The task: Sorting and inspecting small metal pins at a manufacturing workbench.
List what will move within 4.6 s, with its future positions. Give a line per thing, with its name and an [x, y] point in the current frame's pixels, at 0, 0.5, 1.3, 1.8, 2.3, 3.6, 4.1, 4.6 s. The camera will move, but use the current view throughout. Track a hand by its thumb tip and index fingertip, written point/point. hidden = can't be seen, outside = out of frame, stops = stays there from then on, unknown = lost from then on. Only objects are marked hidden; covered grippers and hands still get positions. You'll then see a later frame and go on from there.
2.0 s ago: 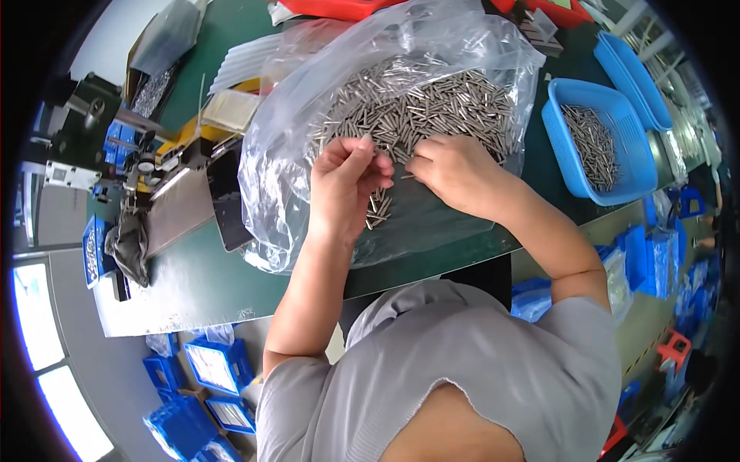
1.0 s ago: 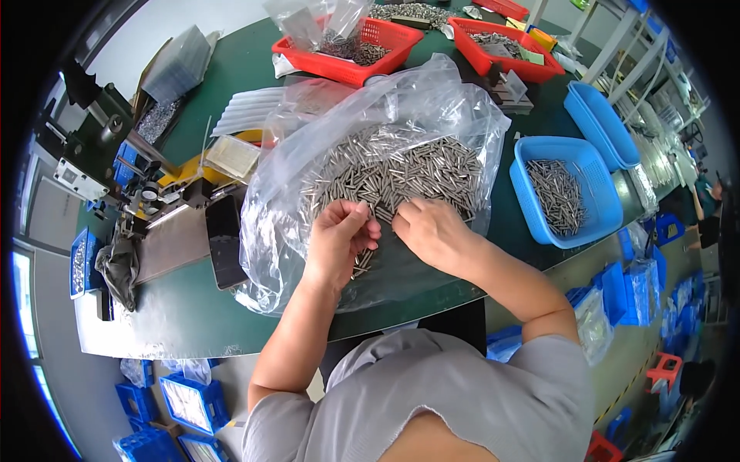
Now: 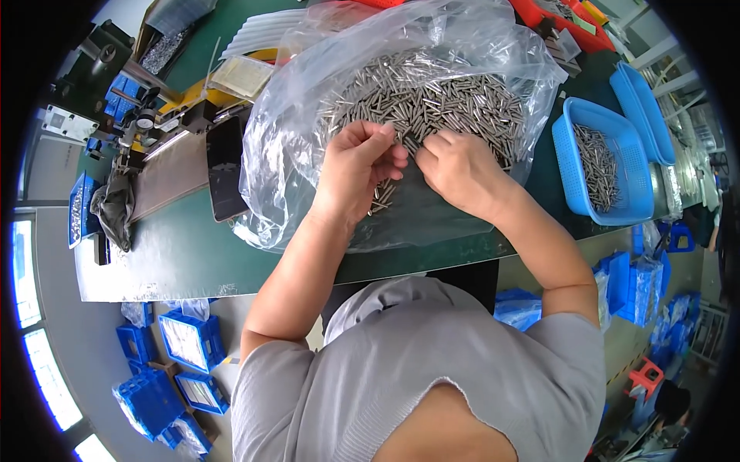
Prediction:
small metal pin: hidden [423, 147] [476, 121] hidden hidden hidden hidden hidden
small metal pin: hidden hidden hidden [437, 163] [433, 139] hidden hidden hidden
left hand: [387, 127]/[390, 135] [405, 140]/[412, 148] [393, 137]/[398, 145] [389, 127]/[392, 135] [402, 139]/[407, 147] [384, 126]/[390, 134] [380, 124]/[387, 130] [407, 140]/[412, 150]
right hand: [435, 163]/[438, 162] [437, 143]/[431, 139] [492, 107]/[477, 106] [449, 162]/[445, 153] [447, 136]/[440, 134] [443, 159]/[447, 151] [443, 161]/[446, 153] [440, 149]/[442, 144]

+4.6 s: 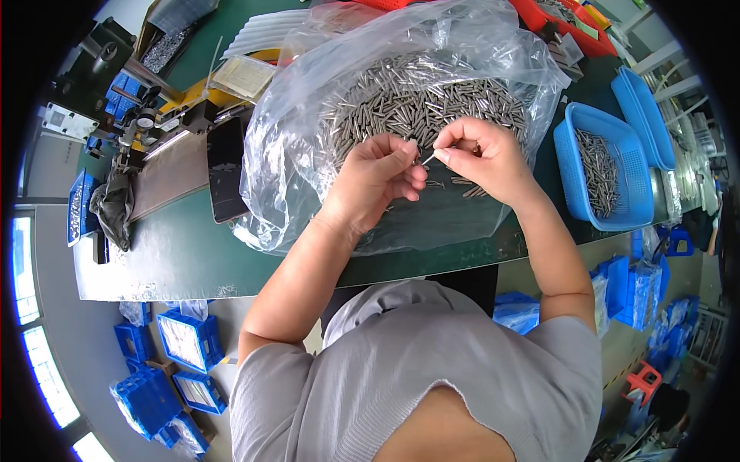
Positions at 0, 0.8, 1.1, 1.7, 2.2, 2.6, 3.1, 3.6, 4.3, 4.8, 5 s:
small metal pin: [429, 158] [428, 142] hidden hidden hidden hidden hidden hidden hidden hidden hidden
left hand: [408, 144]/[413, 154] [402, 138]/[403, 145] [378, 126]/[383, 132] [395, 136]/[401, 146] [413, 147]/[414, 157] [391, 131]/[394, 139] [380, 124]/[382, 133] [389, 131]/[393, 138] [406, 146]/[413, 154] stops
right hand: [441, 153]/[444, 148] [444, 132]/[442, 136] [450, 145]/[445, 140] [437, 159]/[439, 160] [426, 161]/[429, 163] [462, 115]/[455, 118] [423, 151]/[421, 144] [436, 157]/[437, 154] [432, 138]/[425, 139] [433, 140]/[429, 137] [433, 143]/[431, 141]

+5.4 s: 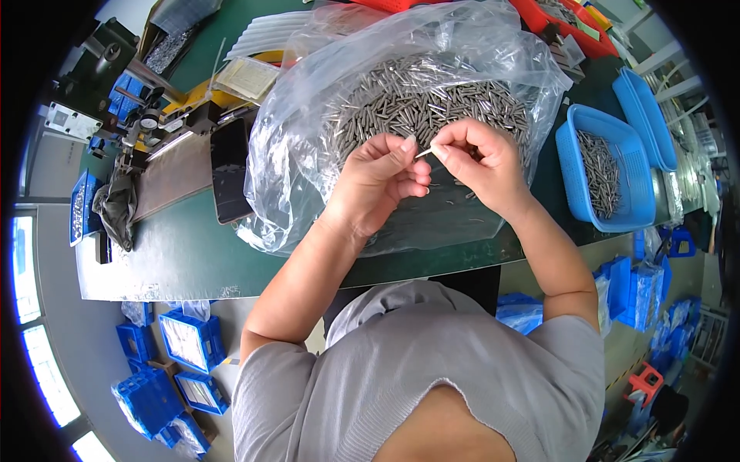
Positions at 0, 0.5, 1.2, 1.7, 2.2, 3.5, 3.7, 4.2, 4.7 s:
small metal pin: hidden hidden [420, 183] [436, 153] hidden hidden hidden hidden hidden
left hand: [405, 140]/[411, 151] [411, 142]/[414, 152] [373, 123]/[376, 132] unknown
right hand: [443, 152]/[442, 146] [447, 143]/[447, 143] [468, 173]/[465, 164] [437, 155]/[436, 151] [428, 163]/[433, 157] [420, 148]/[424, 152] [431, 132]/[429, 137] [422, 165]/[418, 152] [428, 164]/[434, 157]

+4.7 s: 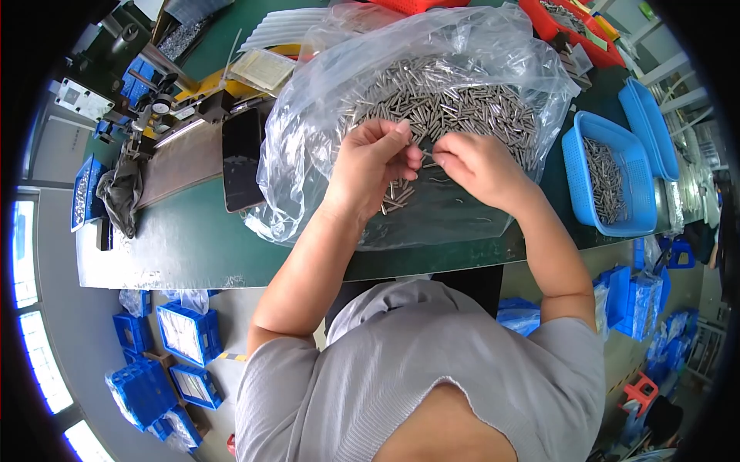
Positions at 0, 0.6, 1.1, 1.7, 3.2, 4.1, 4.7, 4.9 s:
small metal pin: hidden hidden hidden hidden hidden hidden [449, 133] [433, 137]
left hand: [402, 122]/[404, 134] [421, 140]/[425, 150] [403, 126]/[405, 135] [406, 127]/[408, 137] [395, 132]/[398, 141] [387, 115]/[388, 123] [409, 132]/[418, 137] [411, 136]/[420, 141]
right hand: [439, 162]/[445, 155] [437, 153]/[443, 154] [479, 111]/[470, 114] [443, 157]/[447, 151] [565, 118]/[570, 118] [447, 169]/[450, 167] [450, 140]/[443, 129] [445, 135]/[440, 127]

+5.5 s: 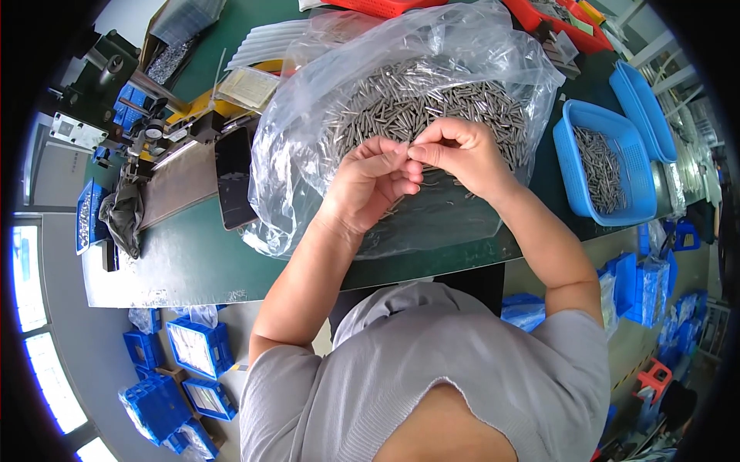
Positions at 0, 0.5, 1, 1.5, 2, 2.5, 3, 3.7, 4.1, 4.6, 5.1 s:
small metal pin: hidden [428, 170] [427, 150] [421, 157] [465, 137] hidden hidden hidden hidden hidden hidden
small metal pin: hidden [420, 166] [420, 166] [420, 166] [420, 166] [414, 160] [419, 159] [424, 140] hidden hidden hidden
left hand: [397, 147]/[403, 151] [375, 134]/[384, 138] [395, 144]/[403, 150] [407, 152]/[411, 159] [375, 133]/[381, 137] [384, 139]/[391, 143] [402, 148]/[406, 157] [394, 149]/[399, 149] [397, 142]/[399, 145] [379, 136]/[387, 139] [374, 130]/[378, 134]
right hand: [420, 147]/[421, 149] [446, 166]/[444, 156] [441, 158]/[446, 153] [430, 162]/[432, 157] [453, 118]/[446, 123] [429, 164]/[435, 156] [432, 160]/[433, 156] [439, 136]/[446, 135] [602, 142]/[606, 138] [486, 186]/[479, 164] [428, 161]/[428, 152]

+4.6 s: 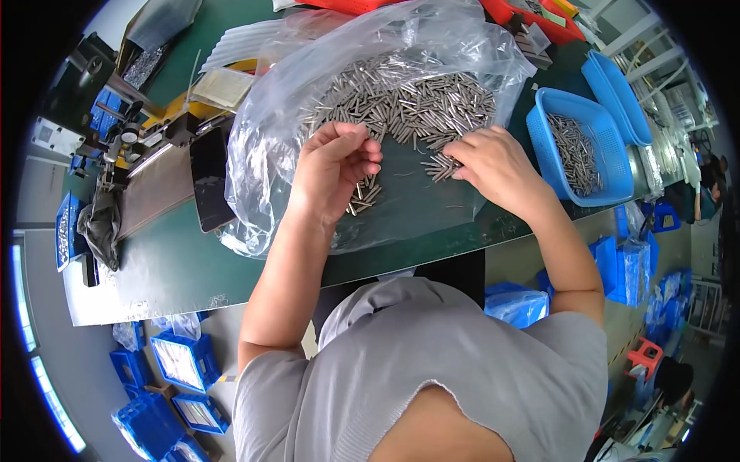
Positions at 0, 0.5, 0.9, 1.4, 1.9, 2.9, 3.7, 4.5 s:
small metal pin: hidden [387, 152] [398, 131] [387, 141] hidden hidden hidden hidden
small metal pin: hidden hidden hidden hidden hidden [395, 142] [450, 119] hidden
left hand: [354, 128]/[362, 131] [349, 123]/[353, 127] [366, 137]/[374, 138] [377, 143]/[384, 145] [350, 127]/[356, 130] [377, 142]/[381, 148] [352, 130]/[358, 133] [358, 129]/[361, 134]
right hand: [462, 174]/[454, 153] [403, 152]/[403, 144] [409, 126]/[401, 124] [398, 142]/[395, 139] [419, 118]/[414, 118] [405, 138]/[411, 141] [427, 100]/[421, 108] [399, 153]/[403, 144]

